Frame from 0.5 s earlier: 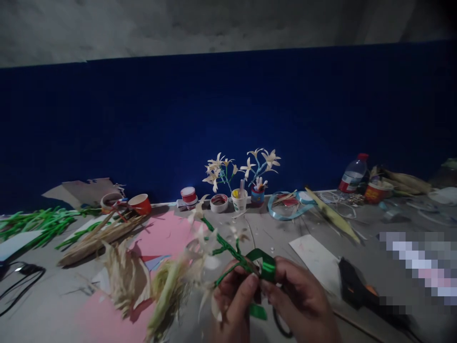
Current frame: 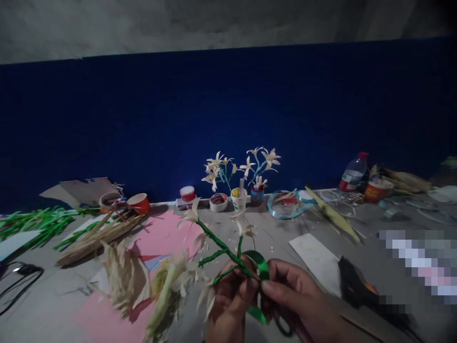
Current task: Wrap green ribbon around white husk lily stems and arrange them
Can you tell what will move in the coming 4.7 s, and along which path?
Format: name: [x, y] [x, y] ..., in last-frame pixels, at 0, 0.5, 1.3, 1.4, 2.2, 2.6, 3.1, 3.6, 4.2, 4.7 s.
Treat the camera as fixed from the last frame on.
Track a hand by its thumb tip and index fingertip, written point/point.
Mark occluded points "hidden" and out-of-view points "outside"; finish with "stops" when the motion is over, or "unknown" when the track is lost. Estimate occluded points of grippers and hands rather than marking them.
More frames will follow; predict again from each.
left hand: [249, 275]/[245, 263] [250, 278]/[245, 269] [253, 277]/[250, 268] [253, 277]/[250, 268] [256, 280]/[251, 270] [259, 281]/[254, 274] [255, 286]/[255, 278] [258, 275]/[256, 271] unknown
right hand: [262, 282]/[269, 292] [264, 278]/[264, 290] [265, 275]/[269, 285] [263, 282]/[266, 285] [261, 284]/[270, 284] [263, 294]/[265, 290] [264, 284]/[262, 285] unknown

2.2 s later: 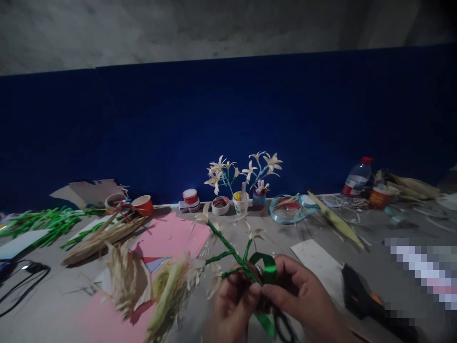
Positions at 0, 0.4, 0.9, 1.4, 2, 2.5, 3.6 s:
right hand: [261, 287]/[270, 289] [263, 298]/[265, 295] [265, 288]/[262, 290] unknown

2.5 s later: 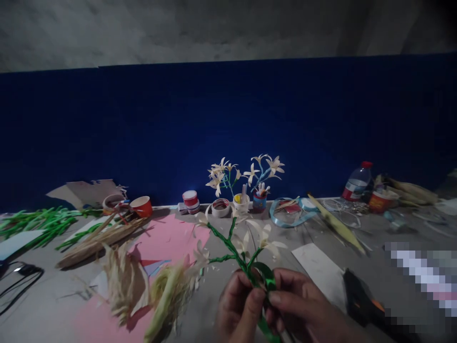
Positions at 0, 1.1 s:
right hand: [266, 296]/[270, 305] [270, 291]/[263, 296]

